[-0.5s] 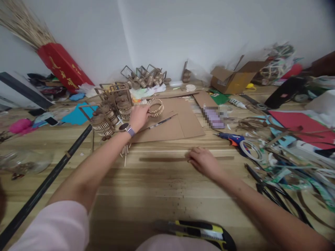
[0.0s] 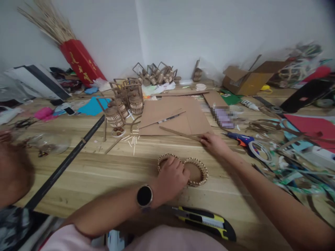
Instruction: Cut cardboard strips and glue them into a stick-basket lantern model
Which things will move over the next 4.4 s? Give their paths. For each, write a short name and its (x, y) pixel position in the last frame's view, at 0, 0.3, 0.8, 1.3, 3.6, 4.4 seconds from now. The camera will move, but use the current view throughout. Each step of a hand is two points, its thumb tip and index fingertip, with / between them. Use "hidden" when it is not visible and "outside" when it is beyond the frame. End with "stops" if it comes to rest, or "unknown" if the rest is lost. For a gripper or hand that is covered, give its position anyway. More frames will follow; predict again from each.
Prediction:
round stick basket with cardboard bands: (195, 172) (196, 172) (195, 173) (196, 155) stops
round stick basket: (167, 163) (171, 151) stops
short cardboard strip: (114, 145) (114, 145) (115, 146) (157, 145) (156, 155) (156, 155)
blue hot glue gun: (243, 140) (243, 140) (243, 140) (243, 140) (243, 140) (289, 124)
left hand: (185, 175)/(182, 176) (163, 160)/(163, 155) (112, 147)/(113, 150) (161, 155)/(160, 152) (199, 184)/(205, 186) (212, 223)/(205, 205)
right hand: (202, 140)/(198, 140) (204, 159)/(199, 155) (199, 185)/(193, 177) (206, 154)/(201, 152) (274, 153)/(275, 156) (279, 132)/(286, 135)

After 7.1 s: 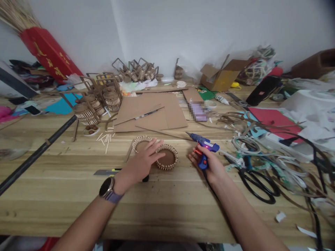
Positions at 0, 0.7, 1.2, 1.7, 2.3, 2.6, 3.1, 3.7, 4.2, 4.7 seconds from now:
round stick basket with cardboard bands: (166, 157) (167, 157) (167, 161) (158, 168) (172, 172) (174, 177) (173, 185) (166, 180) (166, 168) (163, 164)
blue hot glue gun: (204, 146) (197, 147) (197, 148) (195, 149) (194, 153) (195, 154) (189, 161) (196, 156) (212, 204) (201, 200)
left hand: (151, 158)/(164, 158) (165, 170)/(166, 166) (156, 169)/(156, 165) (161, 169)/(162, 166) (159, 176)/(162, 172) (160, 177)/(167, 170) (168, 186)/(172, 173) (169, 199)/(160, 190) (166, 183)/(161, 182) (164, 178)/(160, 180)
right hand: (194, 145)/(198, 146) (187, 149)/(190, 149) (187, 150)/(190, 149) (187, 154)/(188, 152) (187, 165)/(187, 158) (188, 170)/(189, 163) (178, 181)/(182, 172) (181, 165)/(183, 161) (199, 204)/(199, 209) (189, 203)/(195, 214)

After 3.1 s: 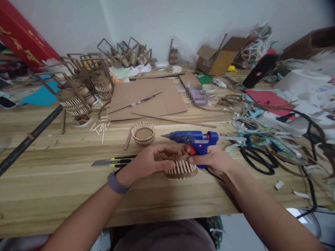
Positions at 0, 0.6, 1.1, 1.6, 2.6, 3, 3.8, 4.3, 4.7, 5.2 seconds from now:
round stick basket with cardboard bands: (181, 166) (173, 162) (169, 152) (166, 149) (166, 148) (164, 148) (164, 148) (164, 148) (164, 148) (167, 147)
blue hot glue gun: (196, 141) (205, 134) (221, 180) (208, 178) (220, 180) (214, 175) (206, 179) (207, 185) (215, 187) (213, 185)
left hand: (176, 167)/(178, 155) (178, 180)/(167, 173) (170, 167)/(166, 166) (169, 162)/(165, 164) (165, 160)/(165, 160) (195, 188)/(188, 197) (223, 207)/(234, 246) (223, 214)/outside outside (165, 159)/(163, 161)
right hand: (187, 161)/(189, 153) (190, 144)/(190, 142) (208, 181)/(207, 186) (197, 182)/(202, 192) (205, 179)/(204, 181) (198, 173)/(201, 171) (205, 184)/(199, 173) (206, 189)/(200, 177) (203, 185)/(201, 180) (200, 185)/(199, 185)

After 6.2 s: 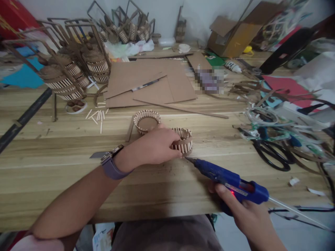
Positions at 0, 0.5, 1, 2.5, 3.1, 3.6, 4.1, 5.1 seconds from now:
blue hot glue gun: (231, 183) (231, 183) (230, 183) (230, 191) (233, 192) (233, 192) (232, 191) (233, 188)
right hand: (214, 181)/(212, 188) (214, 180)/(217, 196) (214, 181)/(209, 186) (210, 187)/(213, 191) (213, 188)/(216, 196) (214, 187)/(215, 195) (214, 188)/(215, 193) (216, 183)/(212, 182)

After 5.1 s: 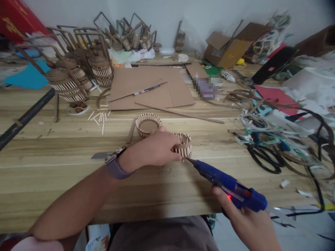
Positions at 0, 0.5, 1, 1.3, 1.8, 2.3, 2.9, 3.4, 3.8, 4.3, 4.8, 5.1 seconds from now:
right hand: (214, 183)/(210, 182) (215, 185)/(211, 183) (214, 185)/(211, 183) (214, 186)/(212, 188) (212, 188)/(213, 192) (212, 189)/(212, 194) (211, 188)/(211, 191) (212, 188)/(210, 191) (213, 188)/(212, 192) (213, 185)/(219, 192) (208, 179)/(206, 182) (209, 178)/(209, 184)

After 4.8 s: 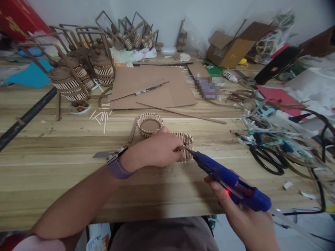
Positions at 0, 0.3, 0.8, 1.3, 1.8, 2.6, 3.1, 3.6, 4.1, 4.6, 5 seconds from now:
right hand: (211, 179)/(208, 183) (212, 179)/(211, 185) (212, 178)/(210, 180) (211, 177)/(210, 180) (211, 176)/(213, 184) (209, 182)/(209, 182) (209, 179)/(210, 188) (210, 179)/(214, 191) (211, 179)/(215, 188) (211, 178)/(217, 190) (208, 179)/(212, 186)

